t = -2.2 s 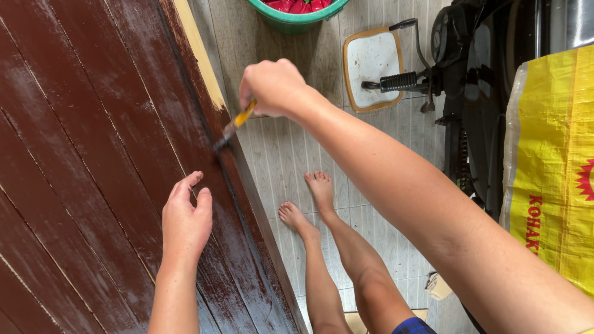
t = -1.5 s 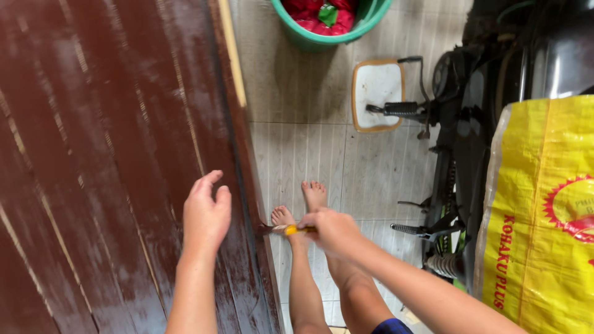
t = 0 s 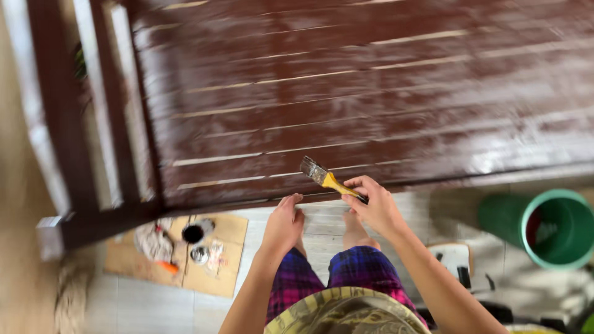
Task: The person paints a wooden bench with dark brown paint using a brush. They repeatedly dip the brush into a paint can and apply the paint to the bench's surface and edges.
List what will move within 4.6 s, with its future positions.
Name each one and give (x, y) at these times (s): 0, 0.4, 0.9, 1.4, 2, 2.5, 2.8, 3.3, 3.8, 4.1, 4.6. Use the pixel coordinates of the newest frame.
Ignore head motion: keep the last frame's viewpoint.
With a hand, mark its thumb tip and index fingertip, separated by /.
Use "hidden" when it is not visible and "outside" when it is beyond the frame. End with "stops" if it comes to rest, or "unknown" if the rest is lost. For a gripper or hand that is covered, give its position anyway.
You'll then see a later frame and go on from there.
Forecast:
paintbrush with yellow handle: (330, 182) (292, 190) (292, 202) (261, 229) (276, 294) (295, 328) (286, 332) (271, 333) (260, 330) (248, 329) (231, 297)
left hand: (299, 210)/(300, 196) (273, 235)/(268, 222) (240, 251)/(236, 235) (194, 264)/(201, 246) (208, 310)/(219, 291) outside/(234, 332) outside outside outside/(215, 332) outside/(204, 325) (187, 331)/(190, 312)
right hand: (345, 198)/(348, 185) (312, 200)/(312, 190) (311, 210)/(311, 204) (276, 252)/(278, 241) (289, 326)/(291, 310) outside outside outside outside outside (241, 316)/(250, 307)

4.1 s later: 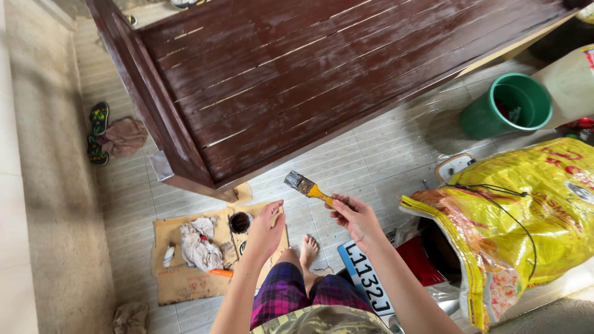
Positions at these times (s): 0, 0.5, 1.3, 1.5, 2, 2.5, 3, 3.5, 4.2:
paintbrush with yellow handle: (315, 191) (288, 204) (262, 219) (263, 222) (268, 224) (273, 223) (264, 225) (261, 227) (282, 223)
left hand: (283, 215)/(281, 202) (263, 248)/(259, 236) (252, 236)/(247, 225) (251, 231)/(248, 218) (251, 229)/(249, 217) stops
right hand: (337, 203)/(332, 198) (303, 211)/(306, 206) (263, 220)/(265, 215) (265, 223)/(267, 218) (271, 221)/(276, 218) (278, 220)/(283, 218) (268, 222)/(271, 219) (267, 224)/(270, 221) (290, 219)/(295, 218)

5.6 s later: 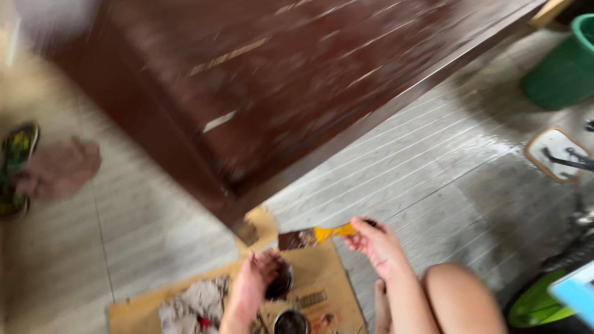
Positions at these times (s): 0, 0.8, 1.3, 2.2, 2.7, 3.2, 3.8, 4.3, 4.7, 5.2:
paintbrush with yellow handle: (322, 235) (440, 126) (489, 62) outside (549, 20) (486, 75) (530, 52) (517, 68) (533, 51) (504, 75)
left hand: (249, 257)/(269, 256) (403, 58)/(425, 64) (428, 54)/(444, 70) outside outside/(515, 7) (480, 33)/(474, 51) (492, 21)/(486, 40) (495, 23)/(488, 41) (497, 18)/(490, 37) (501, 17)/(493, 35)
right hand: (354, 221)/(349, 227) (500, 146)/(481, 151) (546, 86)/(525, 99) outside (558, 22)/(554, 26) (493, 80)/(493, 79) (534, 56)/(534, 54) (530, 71)/(526, 70) (537, 55)/(538, 54) (515, 79)/(513, 76)

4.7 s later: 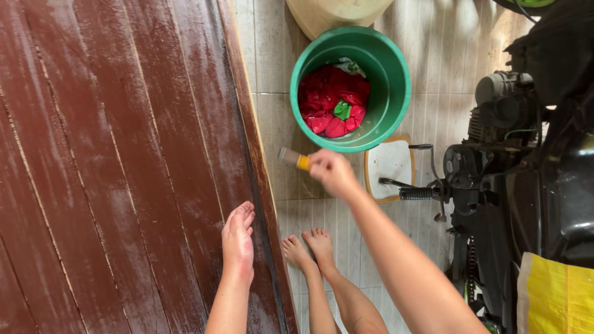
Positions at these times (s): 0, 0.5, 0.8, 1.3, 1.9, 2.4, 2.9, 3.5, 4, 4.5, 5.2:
paintbrush with yellow handle: (303, 162) (297, 210) (295, 140) (317, 241) (303, 154) (300, 208) (292, 165) (289, 195) (289, 175) (303, 218) (297, 193)
right hand: (311, 172)/(311, 164) (311, 207)/(306, 207) (306, 147)/(305, 138) (330, 234)/(324, 235) (309, 162)/(308, 152) (313, 205)/(307, 203) (303, 170)/(300, 162) (300, 191)/(294, 189) (298, 183)/(297, 173) (319, 214)/(313, 213) (306, 203)/(304, 193)

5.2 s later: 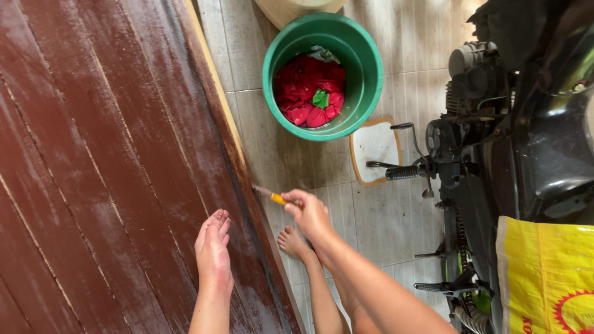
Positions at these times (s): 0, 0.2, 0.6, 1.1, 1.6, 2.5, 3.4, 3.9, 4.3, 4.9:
paintbrush with yellow handle: (277, 198) (279, 211) (286, 184) (283, 226) (269, 182) (244, 200) (244, 213) (254, 227) (261, 286) (248, 249)
left hand: (211, 219)/(220, 211) (212, 220)/(222, 211) (213, 223)/(222, 214) (211, 225)/(221, 216) (214, 229)/(223, 219) (204, 244)/(215, 232) (204, 256)/(215, 243) (201, 259)/(214, 247) (201, 264)/(212, 251) (196, 281)/(207, 266)
right hand: (286, 207)/(284, 197) (290, 220)/(287, 211) (294, 195)/(294, 185) (295, 232)/(292, 225) (281, 173)/(274, 177) (261, 218)/(253, 212) (252, 215)/(256, 210) (273, 247)/(269, 244) (274, 289)/(275, 284) (264, 263)/(264, 255)

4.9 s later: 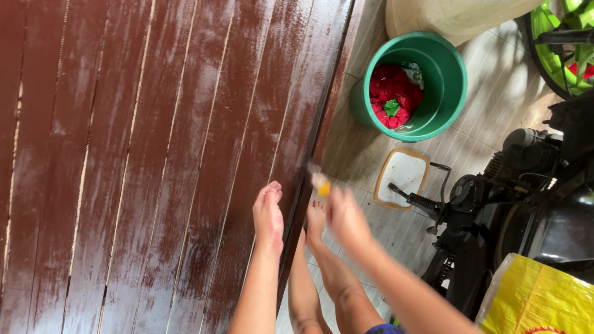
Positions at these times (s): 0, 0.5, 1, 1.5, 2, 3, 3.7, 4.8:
paintbrush with yellow handle: (323, 187) (323, 152) (272, 263) outside outside outside outside outside
left hand: (270, 188)/(277, 183) (260, 205)/(269, 198) (220, 266)/(229, 245) outside outside outside outside outside
right hand: (330, 206)/(333, 199) (333, 157)/(332, 151) (282, 275)/(284, 263) outside outside outside outside outside

